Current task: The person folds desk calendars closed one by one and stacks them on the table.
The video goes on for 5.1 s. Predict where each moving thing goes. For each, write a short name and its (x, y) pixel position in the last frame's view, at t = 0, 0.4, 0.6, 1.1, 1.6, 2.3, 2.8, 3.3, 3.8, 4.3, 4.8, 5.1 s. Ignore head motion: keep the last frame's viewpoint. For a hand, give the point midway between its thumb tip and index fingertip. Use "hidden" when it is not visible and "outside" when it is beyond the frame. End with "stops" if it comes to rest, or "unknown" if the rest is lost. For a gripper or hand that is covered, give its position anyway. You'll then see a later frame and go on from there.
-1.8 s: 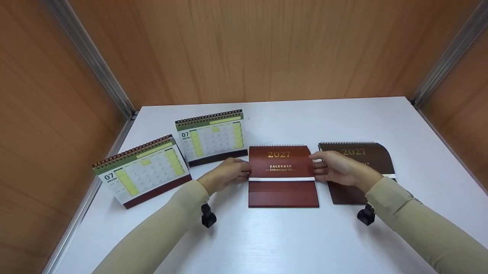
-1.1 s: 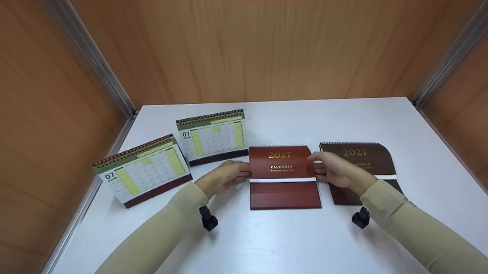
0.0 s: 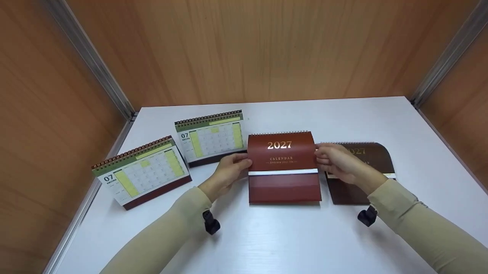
red desk calendar: (283, 167) (288, 162) (291, 161) (305, 160) (324, 161) (342, 163) (353, 164) (361, 166) (363, 168) stops
left hand: (247, 158) (252, 155) (255, 154) (268, 155) (286, 156) (304, 156) (315, 160) (324, 162) (327, 164) stops
right hand: (309, 152) (315, 145) (318, 143) (330, 141) (346, 143) (362, 146) (373, 146) (383, 146) (386, 148) (385, 150) stops

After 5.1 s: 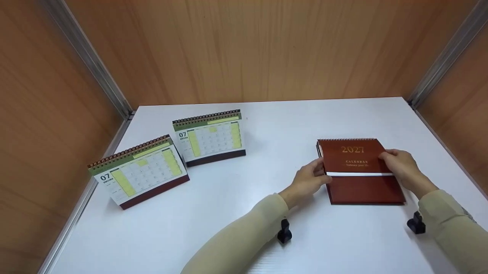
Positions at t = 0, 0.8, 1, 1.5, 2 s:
left hand: (327, 167) (327, 168) (326, 167) (309, 165) (263, 153)
right hand: (380, 152) (379, 154) (378, 155) (380, 150) (366, 139)

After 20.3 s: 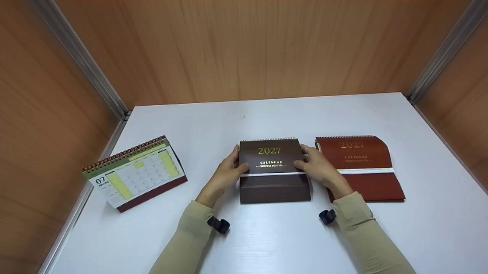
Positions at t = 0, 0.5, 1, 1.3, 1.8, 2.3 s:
left hand: (239, 154) (240, 153) (240, 153) (241, 153) (238, 150) (234, 141)
right hand: (294, 152) (291, 154) (290, 154) (291, 154) (293, 152) (293, 141)

